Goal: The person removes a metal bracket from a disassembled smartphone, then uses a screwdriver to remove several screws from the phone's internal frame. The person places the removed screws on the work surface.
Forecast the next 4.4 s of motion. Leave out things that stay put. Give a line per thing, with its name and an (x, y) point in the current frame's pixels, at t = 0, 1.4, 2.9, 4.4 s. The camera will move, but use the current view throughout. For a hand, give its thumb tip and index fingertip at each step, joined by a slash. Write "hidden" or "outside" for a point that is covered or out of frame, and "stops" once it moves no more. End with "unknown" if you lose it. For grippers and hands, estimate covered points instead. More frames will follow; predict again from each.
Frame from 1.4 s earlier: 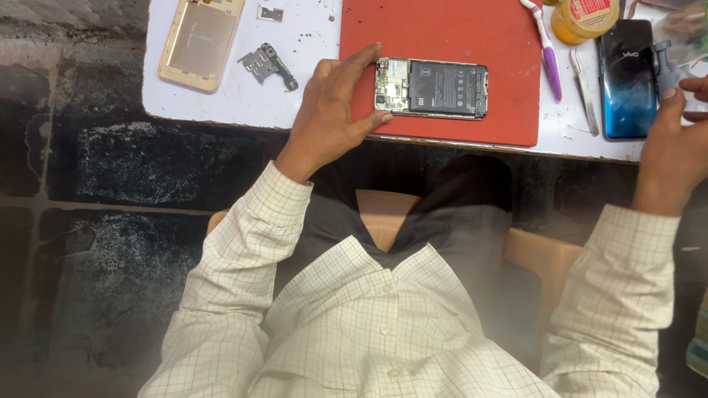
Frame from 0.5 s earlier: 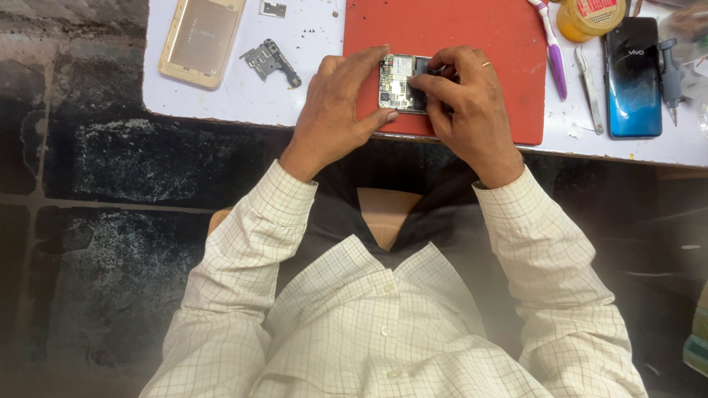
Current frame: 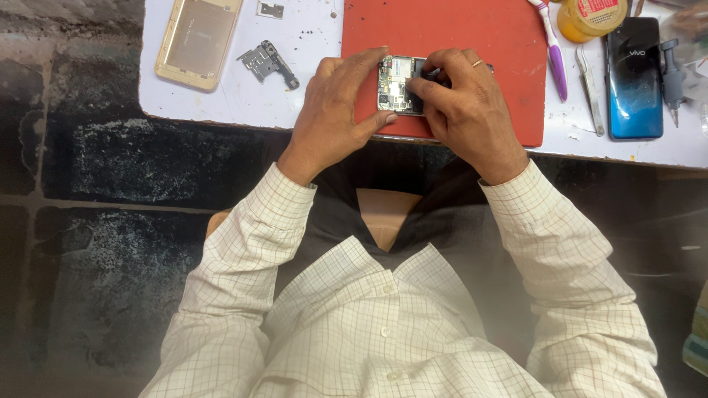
large gray metal bracket: (268, 63) (268, 63) (269, 58) (321, 54)
left hand: (396, 122)/(384, 52) (398, 117)/(384, 47) (277, 82)/(252, 27) (317, 68)/outside
right hand: (423, 91)/(412, 85) (433, 111)/(412, 83) (478, 71)/(477, 56) (475, 76)/(478, 55)

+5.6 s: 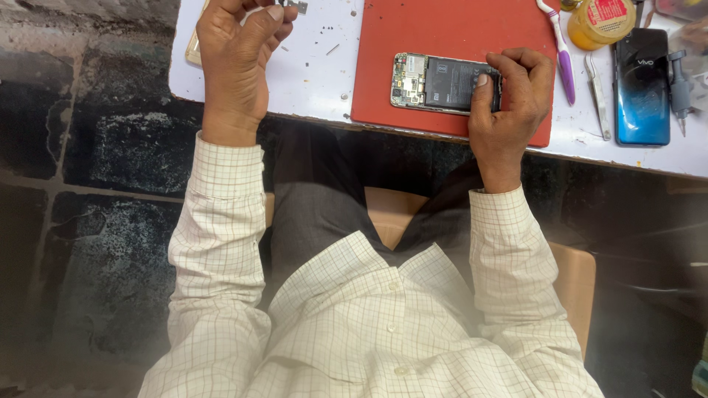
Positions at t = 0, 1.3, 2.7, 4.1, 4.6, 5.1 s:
disassembled smartphone: (445, 84) (445, 84) (448, 65) (441, 70) stops
large gray metal bracket: (291, 6) (405, 98) (409, 63) (404, 67) (404, 72) (403, 73)
left hand: (277, 15)/(270, 9) (394, 86)/(389, 90) (376, 85)/(395, 67) (390, 83)/(392, 45) (395, 54)/(387, 41) (397, 49)/(397, 54)
right hand: (485, 75)/(488, 59) (408, 115)/(412, 98) (410, 98)/(415, 75) (434, 105)/(457, 23) (434, 107)/(477, 27) (434, 108)/(474, 31)

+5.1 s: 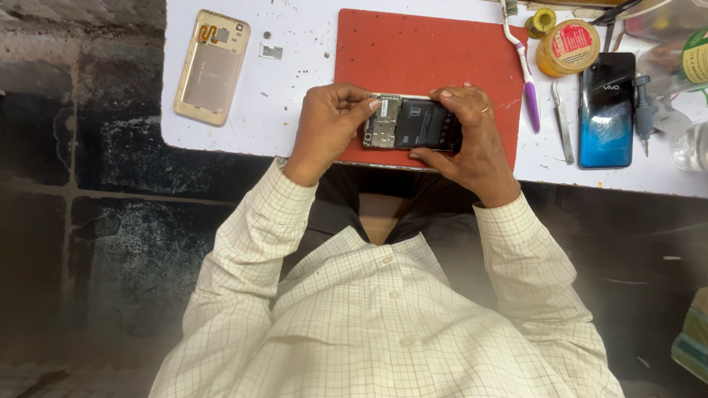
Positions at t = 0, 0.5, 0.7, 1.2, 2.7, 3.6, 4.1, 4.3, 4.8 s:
disassembled smartphone: (413, 123) (410, 122) (410, 122) (406, 127) (429, 123) (414, 119) (402, 124) (398, 133) (416, 122)
large gray metal bracket: (382, 123) (382, 122) (381, 121) (382, 126) (396, 97) (396, 114) (389, 118) (390, 123) (380, 124)
left hand: (375, 102)/(376, 104) (378, 102)/(377, 103) (376, 108)/(376, 105) (379, 114)/(380, 109) (385, 126)/(386, 112) (381, 120)/(379, 107) (371, 122)/(377, 109) (371, 124)/(377, 112) (374, 99)/(373, 97)
right hand: (411, 154)/(441, 99) (398, 144)/(421, 98) (391, 128)/(408, 93) (387, 127)/(404, 109) (403, 103)/(393, 99) (406, 133)/(405, 111) (404, 128)/(409, 121) (409, 135)/(409, 128) (397, 141)/(394, 137)

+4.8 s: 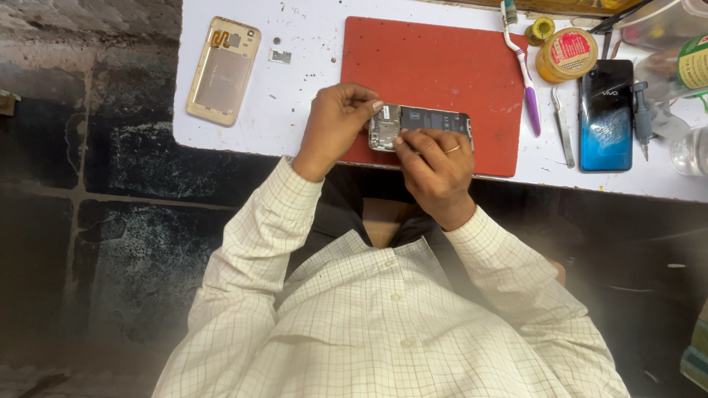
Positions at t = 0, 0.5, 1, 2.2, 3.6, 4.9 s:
disassembled smartphone: (420, 125) (418, 129) (420, 127) (420, 127) (422, 126) (396, 105)
large gray metal bracket: (385, 127) (382, 130) (384, 125) (387, 124) (387, 124) (389, 101)
gray precision screwdriver: (642, 119) (642, 119) (642, 119) (689, 88) (465, 151) (424, 123)
left hand: (379, 103)/(378, 101) (378, 110)/(376, 106) (379, 123)/(375, 95) (382, 145)/(378, 113) (381, 161)/(380, 114) (381, 109)/(383, 92)
right hand: (401, 143)/(398, 139) (399, 157)/(393, 147) (557, 102)/(566, 93) (660, 114)/(694, 89) (434, 156)/(444, 109) (413, 116)/(407, 98)

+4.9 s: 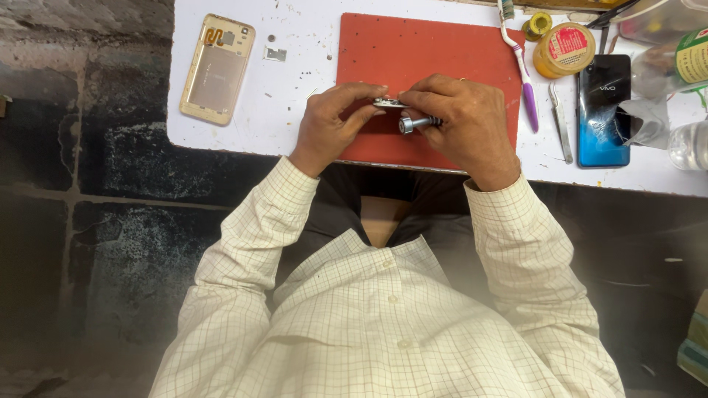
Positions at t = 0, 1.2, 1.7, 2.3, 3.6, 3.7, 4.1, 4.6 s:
disassembled smartphone: (394, 104) (398, 105) (418, 106) (438, 115) (414, 118) stops
large gray metal bracket: (387, 101) (386, 101) (406, 103) (436, 107) (377, 116) stops
gray precision screwdriver: (423, 123) (421, 124) (459, 131) (498, 144) (384, 159) (384, 160) (392, 159) (534, 128)
left hand: (379, 109)/(381, 91) (375, 111)/(377, 92) (399, 114)/(396, 97) (418, 122)/(420, 105) (361, 109)/(371, 84) (358, 110)/(370, 84) (356, 113)/(367, 86) (376, 142)/(381, 90)
right hand: (411, 115)/(405, 97) (408, 111)/(409, 103) (421, 115)/(429, 97) (446, 126)/(461, 110) (386, 142)/(390, 119) (385, 141)/(390, 119) (394, 145)/(390, 123) (509, 117)/(498, 111)

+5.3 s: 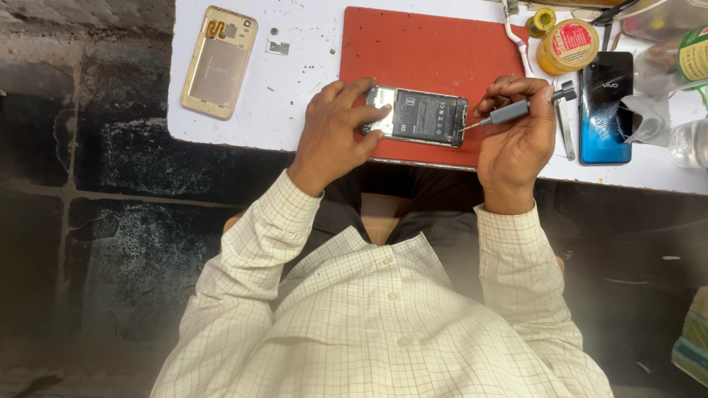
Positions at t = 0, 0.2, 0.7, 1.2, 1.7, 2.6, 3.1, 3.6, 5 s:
gray precision screwdriver: (514, 111) (503, 99) (457, 16) (457, 13) (453, 60) (463, 21) (446, 19) (459, 58) (455, 80)
left hand: (378, 133)/(384, 114) (378, 132)/(385, 112) (377, 128)/(387, 107) (372, 126)/(379, 90) (386, 99)/(376, 68) (355, 91)/(341, 124) (358, 93)/(342, 126) (378, 63)/(385, 59) (401, 85)/(398, 86)
right hand: (553, 91)/(512, 95) (545, 77)/(502, 80) (468, 2)/(459, 4) outside/(460, 5) (476, 50)/(456, 49) (472, 16)/(469, 12) (451, 12)/(448, 9) (473, 58)/(470, 45) (466, 73)/(483, 43)

